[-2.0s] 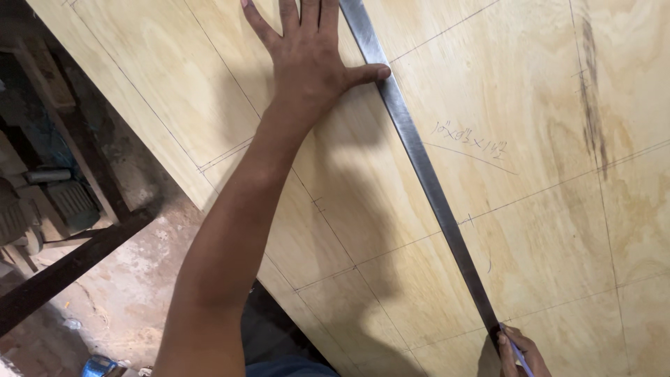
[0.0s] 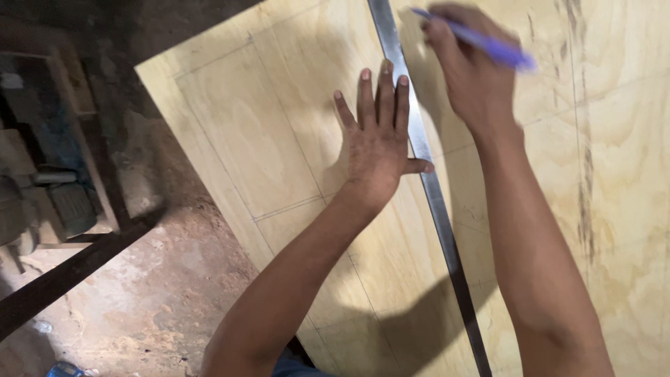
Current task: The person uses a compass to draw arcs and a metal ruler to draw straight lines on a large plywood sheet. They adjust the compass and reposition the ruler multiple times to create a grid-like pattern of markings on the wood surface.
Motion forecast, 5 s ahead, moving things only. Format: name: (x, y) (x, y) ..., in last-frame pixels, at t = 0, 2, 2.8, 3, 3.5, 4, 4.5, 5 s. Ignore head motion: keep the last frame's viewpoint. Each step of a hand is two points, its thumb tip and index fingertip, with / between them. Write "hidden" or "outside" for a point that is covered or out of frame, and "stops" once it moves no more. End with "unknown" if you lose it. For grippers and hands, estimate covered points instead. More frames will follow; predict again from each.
long metal ruler: (427, 173) (418, 170) (435, 157) (437, 159) stops
purple pen: (476, 40) (516, 343) (512, 336) (513, 338) (515, 341) (539, 242) (528, 176) (514, 92)
left hand: (433, 174)/(400, 76) (427, 168)/(387, 80) (435, 160)/(405, 65) (438, 160)/(405, 65) (448, 167)/(403, 69) (443, 162)/(408, 61) (443, 164)/(412, 69) (442, 164)/(409, 64)
right hand: (439, 32)/(435, 20) (485, 299)/(491, 297) (483, 297)/(488, 293) (483, 296)/(487, 294) (485, 297)/(489, 296) (480, 207)/(497, 204) unknown

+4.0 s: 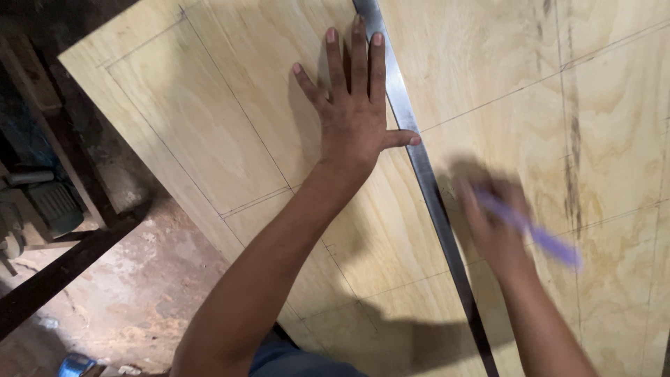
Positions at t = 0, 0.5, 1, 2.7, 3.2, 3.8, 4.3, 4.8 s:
long metal ruler: (412, 145) (409, 148) (409, 148) (402, 168) (366, 162) (362, 148) (355, 141) (354, 149)
purple pen: (523, 225) (509, 158) (489, 65) (514, 284) (472, 168) (485, 167) (482, 164) outside
left hand: (421, 146)/(373, 35) (420, 148)/(379, 44) (419, 148)/(375, 38) (397, 160)/(348, 79) (387, 180)/(346, 116) (381, 167)/(352, 118) stops

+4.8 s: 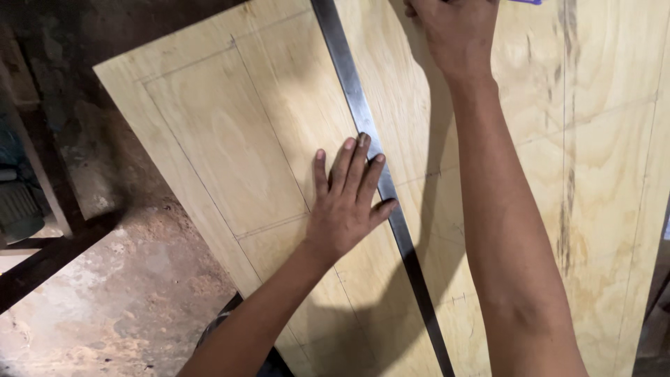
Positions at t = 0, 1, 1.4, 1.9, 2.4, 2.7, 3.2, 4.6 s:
long metal ruler: (385, 186) (325, 145) (293, 39) (656, 83) stops
purple pen: (523, 2) (456, 226) (412, 366) outside (403, 369) (311, 229) (287, 163) outside
left hand: (398, 204)/(378, 154) (379, 218)/(342, 154) (287, 11)/outside (224, 92)/(153, 19) (167, 240)/(144, 232) (221, 238)/(231, 220) (231, 195)/(261, 215) (303, 341)/(312, 330)
right hand: outside (410, 186)/(404, 194) (380, 348)/(378, 343) outside/(363, 364) (378, 348)/(381, 332) (269, 214)/(271, 208) (243, 144)/(247, 146) (348, 362)/(350, 355)

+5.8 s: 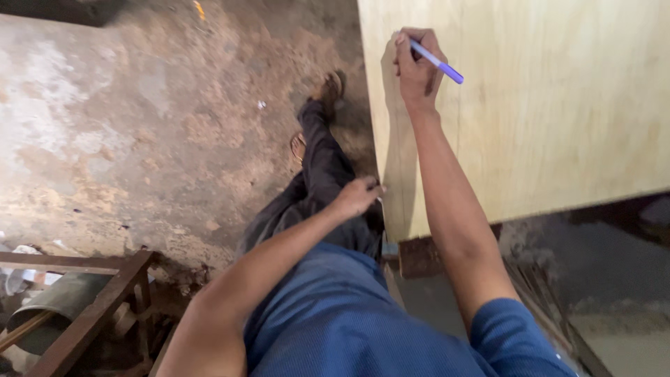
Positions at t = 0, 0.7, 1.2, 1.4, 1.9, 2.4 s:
purple pen: (432, 59) (439, 173) (424, 178) (446, 177) outside outside
left hand: (385, 191)/(377, 195) (388, 193)/(379, 194) (392, 202)/(384, 206) (379, 190)/(368, 179) (548, 48)/(542, 12) outside
right hand: (402, 48)/(402, 52) (411, 155)/(411, 151) (395, 167)/(398, 164) (417, 157)/(417, 157) outside outside

